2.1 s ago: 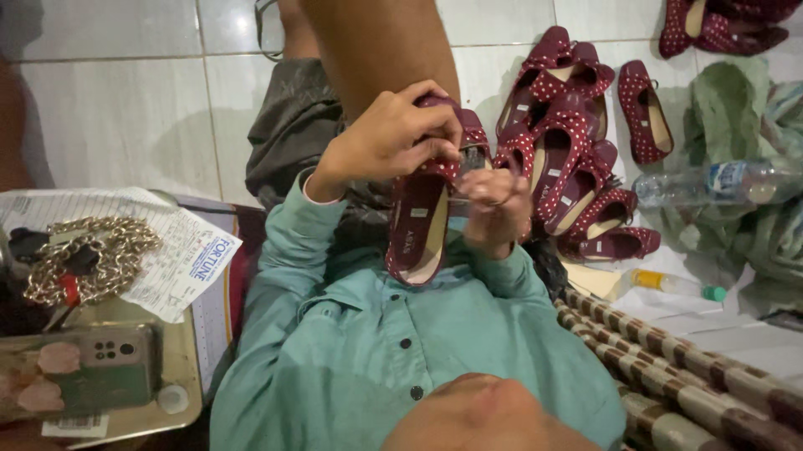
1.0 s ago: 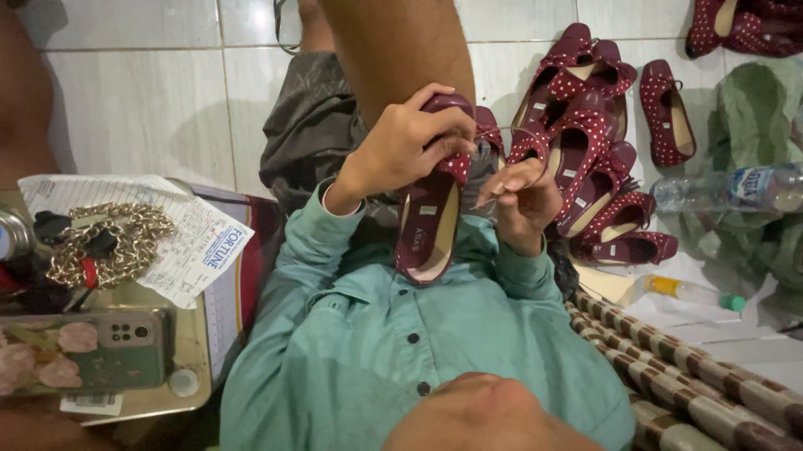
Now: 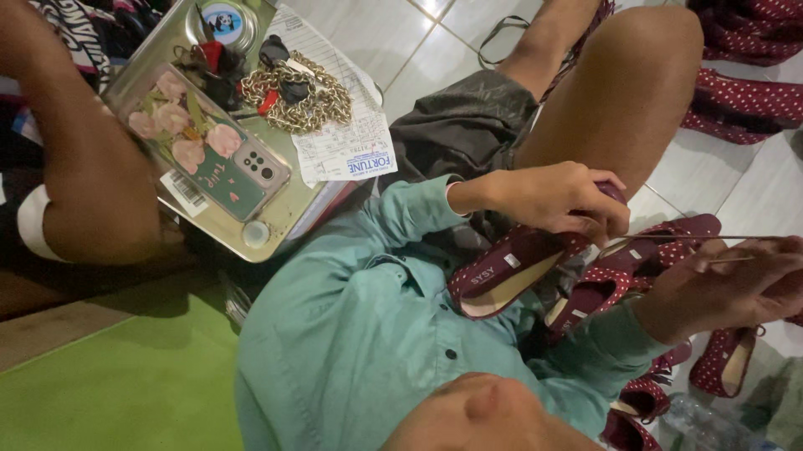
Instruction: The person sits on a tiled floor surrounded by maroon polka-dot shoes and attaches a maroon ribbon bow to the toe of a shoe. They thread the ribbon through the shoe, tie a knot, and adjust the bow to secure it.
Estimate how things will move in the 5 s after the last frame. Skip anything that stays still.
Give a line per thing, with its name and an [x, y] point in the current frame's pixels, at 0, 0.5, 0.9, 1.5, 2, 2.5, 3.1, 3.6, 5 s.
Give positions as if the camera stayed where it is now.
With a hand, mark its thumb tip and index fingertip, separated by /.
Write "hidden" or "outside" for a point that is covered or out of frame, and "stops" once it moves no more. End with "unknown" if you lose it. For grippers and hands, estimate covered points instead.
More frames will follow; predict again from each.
maroon polka-dot shoe: [533, 251] [542, 255] [557, 277] [551, 283] [550, 285] [581, 284] [592, 290] [587, 281] [581, 269]
maroon ribbon: [703, 238] [715, 259] [627, 290] [615, 303] [628, 294] [628, 283] [608, 282] [627, 286] [607, 259]
left hand: [599, 242]/[616, 233] [616, 246]/[621, 231] [638, 268]/[642, 254] [625, 276]/[625, 264] [630, 275]/[635, 270] [621, 278]/[631, 270] [625, 278]/[635, 276] [620, 252]/[636, 256] [618, 240]/[625, 235]
right hand: [789, 263]/[775, 244] [756, 308]/[767, 301] [590, 270]/[592, 281] [581, 286]/[580, 283] [598, 276]/[592, 275] [599, 274]/[652, 284] [605, 284]/[628, 282] [645, 314]/[656, 314] [595, 272]/[612, 271]

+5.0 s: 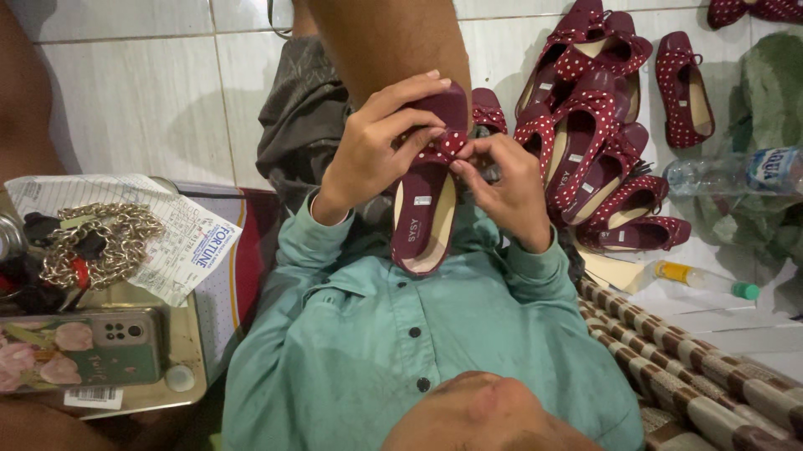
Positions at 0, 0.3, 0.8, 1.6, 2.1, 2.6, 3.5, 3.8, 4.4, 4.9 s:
maroon polka-dot shoe: [429, 180] [428, 179] [428, 178] [422, 173] stops
maroon ribbon: [448, 150] [450, 159] [451, 169] [433, 135] [434, 134] [428, 132] [421, 134] [422, 137] [429, 142] [433, 136]
left hand: [436, 131]/[435, 123] [437, 129]/[434, 122] [436, 127]/[430, 121] [424, 147]/[422, 132] [428, 144]/[419, 129] [425, 131]/[413, 120] [416, 140]/[404, 127] [411, 136]/[398, 126] [407, 143]/[420, 129] [413, 142]/[432, 128]
right hand: [455, 165]/[466, 153] [461, 186]/[469, 180] [469, 207]/[475, 204] [439, 154]/[448, 142] [444, 142]/[449, 142] [435, 143]/[444, 132] [428, 145]/[435, 140] [429, 154]/[443, 140] [441, 161]/[441, 147] [437, 154]/[442, 139]

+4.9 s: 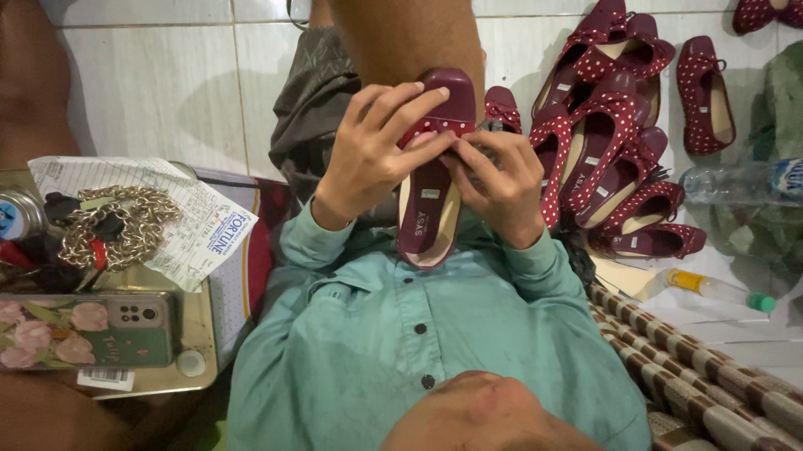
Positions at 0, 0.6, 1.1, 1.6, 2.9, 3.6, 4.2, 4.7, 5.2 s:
maroon ribbon: [449, 137] [458, 153] [471, 165] [466, 159] [443, 136] [441, 136] [440, 128] [431, 132] [433, 135]
left hand: [430, 142]/[449, 128] [426, 136]/[426, 120] [416, 135]/[429, 117] [417, 136]/[429, 116] [428, 144]/[428, 128] [427, 144]/[428, 128] [424, 139]/[428, 126] [369, 125]/[366, 121] [377, 167]/[385, 150]
right hand: [452, 155]/[458, 140] [479, 173]/[474, 167] [479, 169]/[471, 168] [485, 163]/[487, 176] [499, 140]/[499, 118] [478, 154]/[472, 147] [456, 141]/[451, 126] [483, 139]/[481, 119] [477, 138]/[474, 128]

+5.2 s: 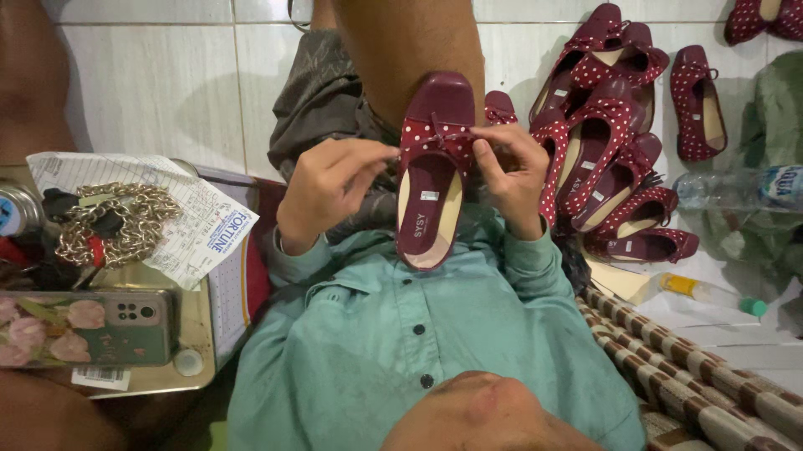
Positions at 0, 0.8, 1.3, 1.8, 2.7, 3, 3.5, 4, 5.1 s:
left hand: [381, 168]/[389, 152] [430, 188]/[436, 178] [387, 180]/[401, 180] [376, 174]/[405, 168] [402, 167]/[418, 149] [411, 150]/[426, 136] [437, 149]/[436, 124] [424, 157]/[423, 122] [425, 142]/[421, 134]
right hand: [479, 142]/[476, 132] [475, 137]/[473, 128] [467, 146]/[468, 134] [467, 148]/[471, 143] [465, 143]/[470, 131] [464, 143]/[471, 130] [484, 134]/[482, 121] [467, 139]/[476, 124] [466, 128]/[474, 121]

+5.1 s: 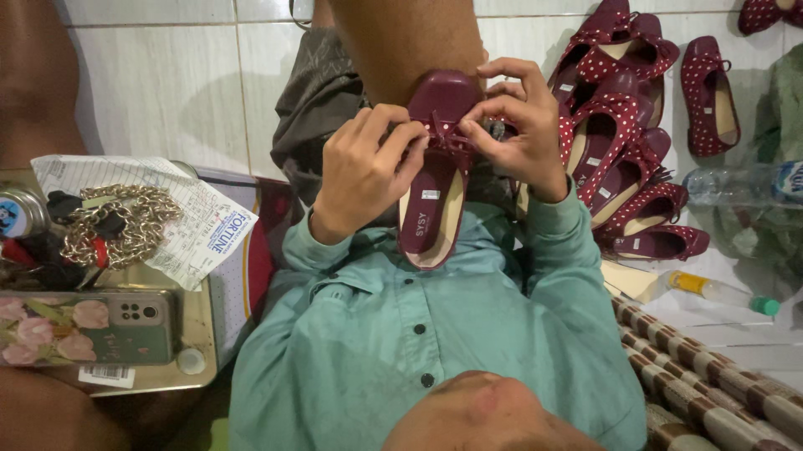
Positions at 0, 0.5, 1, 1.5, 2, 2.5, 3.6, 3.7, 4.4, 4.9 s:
left hand: [422, 138]/[418, 130] [420, 123]/[420, 108] [432, 127]/[438, 108] [418, 129]/[435, 113] [423, 129]/[429, 104] [435, 127]/[439, 108] [431, 124]/[427, 103] [432, 119]/[427, 104] [417, 114]/[399, 107] [415, 127]/[419, 108]
right hand: [464, 123]/[472, 116] [465, 153]/[477, 144] [453, 154]/[464, 143] [451, 151]/[463, 145] [449, 153]/[460, 145] [450, 149]/[458, 140] [446, 152]/[455, 144] [448, 150]/[456, 145] [444, 155]/[454, 151] [443, 155]/[456, 150]

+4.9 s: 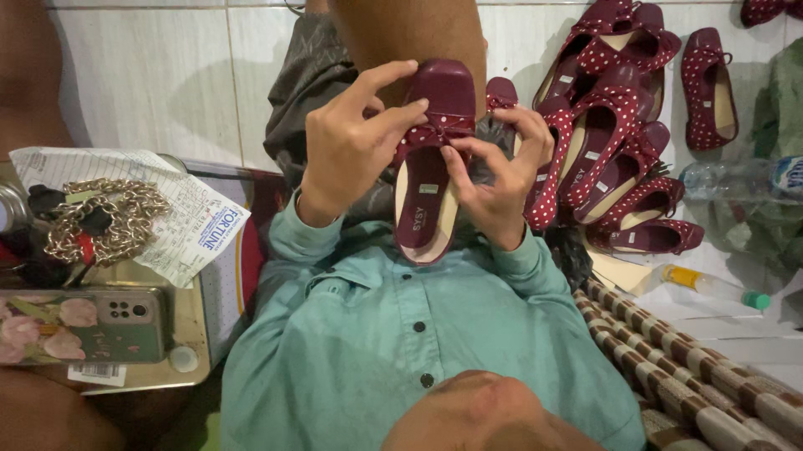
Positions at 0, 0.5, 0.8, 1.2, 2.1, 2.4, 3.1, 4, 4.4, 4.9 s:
left hand: [419, 120]/[424, 100] [412, 107]/[412, 98] [410, 102]/[407, 94] [424, 136]/[425, 121] [418, 132]/[413, 120] [417, 135]/[410, 125] [426, 136]/[422, 127] [435, 147]/[422, 125] [435, 144]/[423, 124] [428, 137]/[424, 127]
right hand: [446, 150]/[460, 144] [451, 147]/[460, 145] [455, 151]/[462, 147] [485, 124]/[485, 110] [442, 134]/[444, 126] [454, 139]/[458, 123] [470, 125]/[473, 116] [477, 118]/[482, 119] [483, 121]/[484, 115] [449, 146]/[460, 130]

